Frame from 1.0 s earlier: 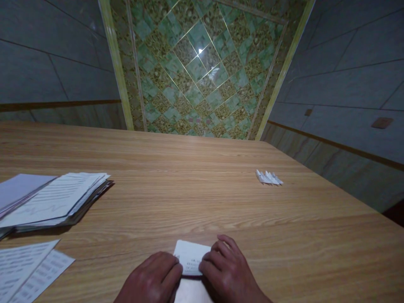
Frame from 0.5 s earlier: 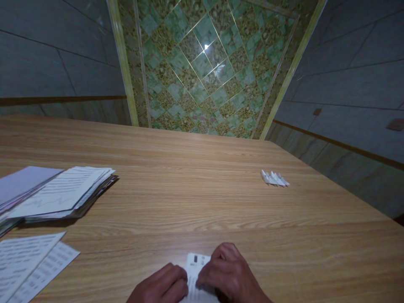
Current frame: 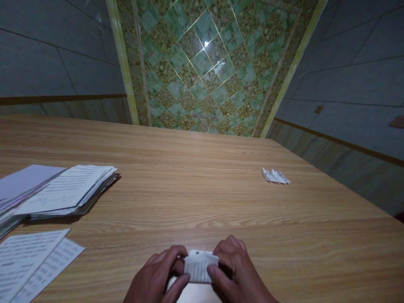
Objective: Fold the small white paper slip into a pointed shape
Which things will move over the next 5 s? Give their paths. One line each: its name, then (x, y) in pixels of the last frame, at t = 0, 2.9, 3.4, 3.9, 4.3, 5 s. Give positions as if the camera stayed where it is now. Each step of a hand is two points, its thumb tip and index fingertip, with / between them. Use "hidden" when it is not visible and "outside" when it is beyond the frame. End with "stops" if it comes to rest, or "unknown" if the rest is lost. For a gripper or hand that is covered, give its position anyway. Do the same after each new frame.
small white printed paper slip: (199, 267) (204, 249) (200, 266) (199, 265) (197, 261) (199, 261)
right hand: (212, 267)/(212, 278) (215, 264)/(205, 267) (217, 261)/(212, 265) (220, 261)/(209, 253) (202, 280)/(201, 293) (204, 279)/(206, 284)

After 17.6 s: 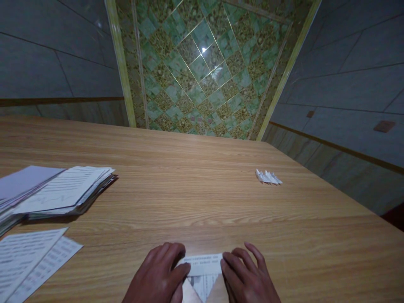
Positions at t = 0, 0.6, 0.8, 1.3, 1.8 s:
small white printed paper slip: (203, 274) (202, 274) (201, 274) (200, 268) (195, 267)
right hand: (221, 273)/(219, 268) (204, 286)/(203, 261) (208, 282)/(205, 269) (206, 258)/(207, 265) (199, 277)/(203, 276)

